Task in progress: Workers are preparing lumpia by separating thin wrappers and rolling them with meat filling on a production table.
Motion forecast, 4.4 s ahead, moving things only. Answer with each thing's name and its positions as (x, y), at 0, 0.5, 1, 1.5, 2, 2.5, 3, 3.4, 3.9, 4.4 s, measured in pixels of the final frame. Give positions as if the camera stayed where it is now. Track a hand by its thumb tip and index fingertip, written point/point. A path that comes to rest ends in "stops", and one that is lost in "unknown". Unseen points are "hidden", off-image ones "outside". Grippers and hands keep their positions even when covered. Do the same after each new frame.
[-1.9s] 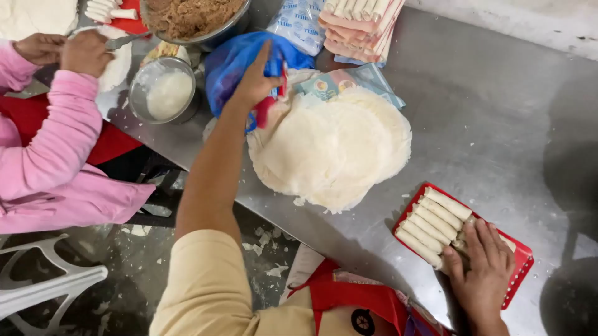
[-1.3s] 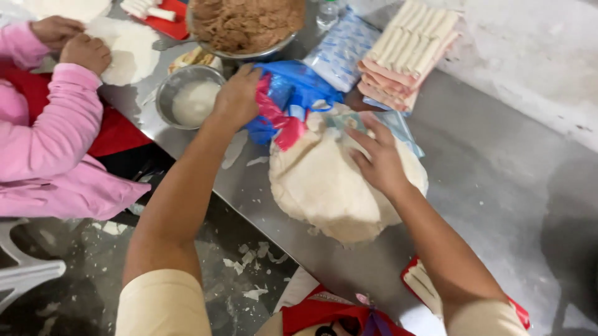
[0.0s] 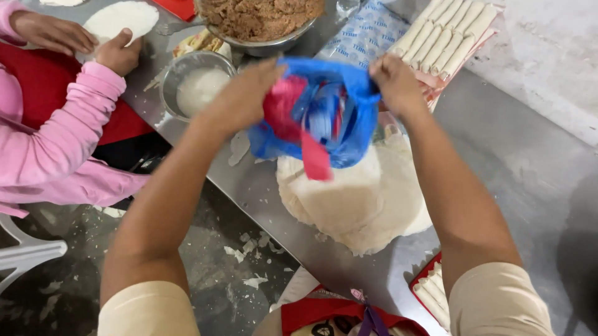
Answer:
blue plastic bag: (322, 110) (308, 103) (301, 100) (312, 104) (302, 100) (303, 97) (303, 99) (290, 99) (299, 94) (291, 96)
crumpled pinkish-red plastic bag: (292, 117) (326, 135) (305, 109) (322, 105) (309, 77) (307, 83) (298, 84) (301, 87) (305, 93) (300, 98)
teal lumpia pouch: hidden hidden hidden (325, 136) (310, 118) hidden hidden hidden (307, 138) (314, 161)
bunch of pink pouches: hidden hidden hidden hidden hidden (311, 108) (311, 107) (335, 93) (325, 120) (337, 127)
left hand: (252, 104)/(285, 65) (316, 144)/(325, 118) (291, 107)/(294, 90) (314, 108)/(322, 94) (304, 82)/(306, 73) (297, 85)/(300, 76) (292, 86)/(288, 84) (296, 92)/(298, 82) (295, 95)/(311, 83) (319, 141)/(320, 132)
right hand: (372, 65)/(374, 79) (375, 128)/(355, 105) (327, 164)/(321, 164) (328, 175)/(327, 179) (319, 123)/(316, 122) (314, 123)/(322, 103) (325, 105)/(323, 108) (364, 94)/(363, 101) (341, 120)/(346, 118) (363, 111)/(362, 118)

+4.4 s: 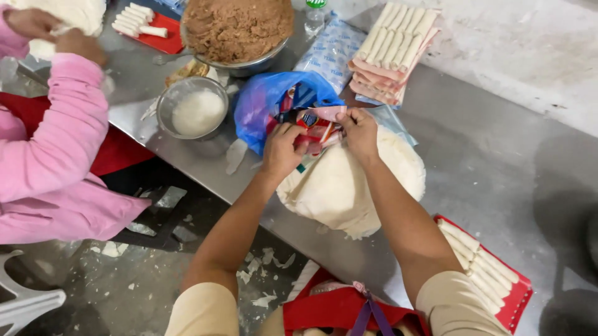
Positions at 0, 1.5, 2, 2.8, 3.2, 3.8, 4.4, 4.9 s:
blue plastic bag: (276, 105) (283, 102) (283, 98) (283, 97) (280, 98) (281, 96) (286, 96) (282, 93)
crumpled pinkish-red plastic bag: (283, 105) (285, 110) (286, 91) (284, 97) (253, 113) (285, 106) (289, 104) (279, 76)
teal lumpia pouch: (304, 161) (326, 148) (328, 157) (329, 151) (329, 151) (329, 151) (340, 153) (337, 153)
bunch of pink pouches: (320, 126) (365, 115) (389, 119) stops
left hand: (306, 142)/(306, 133) (281, 109)/(278, 100) (276, 90)/(280, 85) (291, 113)/(280, 94) (284, 95)/(271, 90) (289, 115)/(284, 102) (282, 118)/(284, 93) (263, 76)/(263, 75)
right hand: (341, 111)/(340, 117) (364, 126)/(380, 105) (294, 154)/(293, 137) (297, 123)/(292, 96) (302, 119)/(299, 107) (301, 98)/(296, 101) (293, 146)/(293, 137) (293, 149)/(291, 134)

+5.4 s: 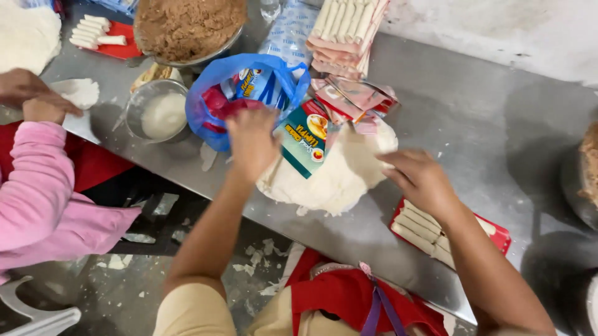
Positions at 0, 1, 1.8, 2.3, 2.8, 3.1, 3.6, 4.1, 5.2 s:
crumpled pinkish-red plastic bag: (221, 105) (254, 106) (213, 103) (218, 102) stops
teal lumpia pouch: (306, 138) (312, 139) (246, 88) (249, 97) stops
clear pink printed pouch: hidden hidden hidden hidden hidden hidden hidden (377, 91) (449, 207)
red plastic tray: (448, 235) (454, 234) (455, 229) (460, 229) (456, 232) (458, 228) (456, 226) (476, 244) (476, 244)
batch of rolled lumpia: (434, 235) (444, 229) (445, 225) (450, 226) (443, 227) (443, 225) (442, 222) (456, 238) (456, 238)
left hand: (279, 136)/(277, 111) (248, 86)/(252, 86) (248, 97)/(240, 101) (352, 156)/(351, 137) (389, 148)/(394, 141) (396, 113)/(398, 63) (365, 116)/(360, 113) (377, 85)/(373, 85) (432, 192)/(421, 181)
right hand: (381, 172)/(378, 158) (446, 230)/(437, 217) (467, 238)/(460, 226) (474, 250)/(480, 234) (419, 263)/(443, 218) (421, 261)/(446, 217) (424, 259)/(450, 215) (440, 247)/(469, 204) (447, 207)/(457, 209)

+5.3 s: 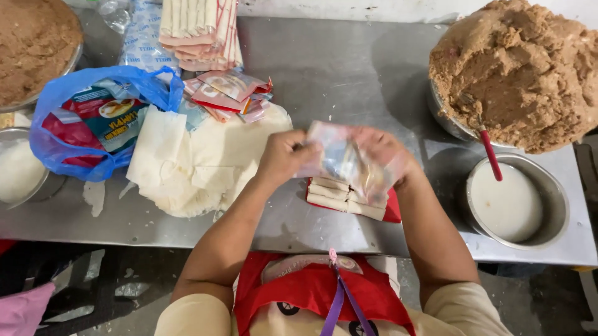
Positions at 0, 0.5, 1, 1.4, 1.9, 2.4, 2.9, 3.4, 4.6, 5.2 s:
clear pink printed pouch: (350, 161) (322, 140) (315, 153) (304, 140) (291, 135) (307, 106) (312, 113) (323, 122) (306, 121) (289, 119)
red plastic tray: (355, 199) (355, 199) (355, 199) (355, 199) (355, 199) (358, 173) (358, 173) (355, 196) (377, 168) (350, 162)
batch of rolled lumpia: (348, 197) (348, 197) (348, 197) (348, 197) (348, 197) (348, 174) (347, 175) (346, 192) (357, 157) (343, 147)
left hand: (317, 145)/(315, 146) (283, 129)/(282, 127) (278, 129)/(277, 128) (262, 125)/(250, 96) (322, 176)/(314, 153) (279, 113)/(283, 114) (299, 138)/(304, 129) (315, 162)/(331, 150) (346, 155)/(361, 119) (315, 147)/(308, 139)
right hand: (354, 144)/(356, 148) (363, 152)/(368, 151) (343, 164)/(346, 162) (335, 155)/(338, 154) (302, 158)/(313, 162) (325, 202)/(336, 161) (349, 219)/(342, 161) (349, 235)/(352, 180) (348, 194)/(365, 146) (333, 186)/(360, 131)

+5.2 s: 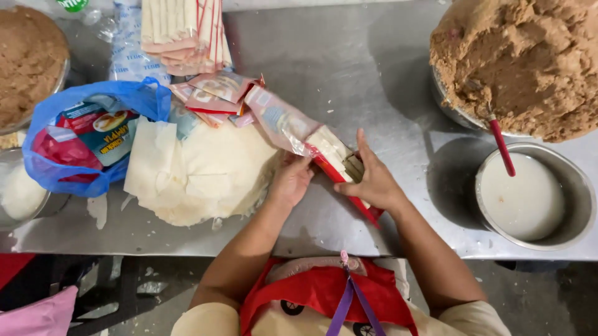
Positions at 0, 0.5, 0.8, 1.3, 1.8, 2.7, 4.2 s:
clear pink printed pouch: (283, 123) (282, 91) (289, 100) (331, 119) (340, 115) (290, 53) (251, 42)
red plastic tray: (341, 175) (331, 160) (335, 160) (342, 139) (351, 133) hidden (324, 59)
batch of rolled lumpia: (336, 156) (321, 147) (328, 150) (336, 126) (344, 121) (289, 53) (252, 40)
left hand: (312, 152)/(305, 143) (291, 137)/(305, 130) (273, 134)/(298, 113) (322, 180)/(333, 174) (318, 164)/(343, 161) (322, 100)/(324, 99) (243, 162)/(244, 162)
right hand: (332, 192)/(359, 131) (391, 181)/(393, 149) (352, 201)/(344, 189) (345, 186)/(340, 181) (359, 180)/(360, 198) unknown

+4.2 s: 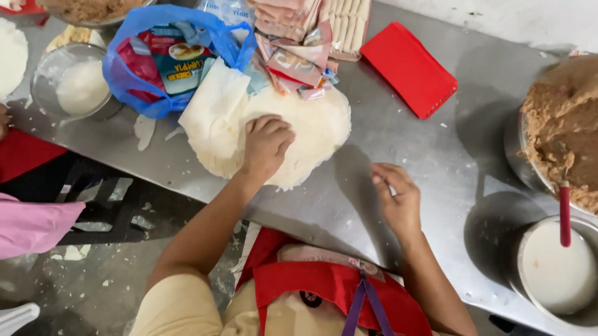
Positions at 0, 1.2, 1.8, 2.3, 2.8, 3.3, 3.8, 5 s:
thin round lumpia wrapper: hidden (360, 183) (380, 197) (400, 177) (405, 173) (408, 173) (406, 176) (402, 177)
small bunch of lumpia wrappers: (217, 105) (347, 181) (333, 199) (329, 171) (313, 182) stops
red-handled fork: (564, 196) (564, 196) (564, 196) (564, 196) (575, 186) outside (480, 199) (433, 203)
left hand: (296, 140)/(296, 140) (338, 144)/(345, 139) (352, 192)/(357, 178) (348, 188)/(360, 178) (382, 204)/(389, 205) (377, 201)/(387, 202) (374, 199)/(378, 200) (373, 203)/(375, 203)
right hand: (375, 176)/(373, 166) (376, 183)/(381, 151) (401, 187)/(394, 181) (416, 218)/(424, 211) (545, 203)/(569, 187) outside/(596, 193) (482, 227)/(475, 208) (445, 219)/(432, 210)

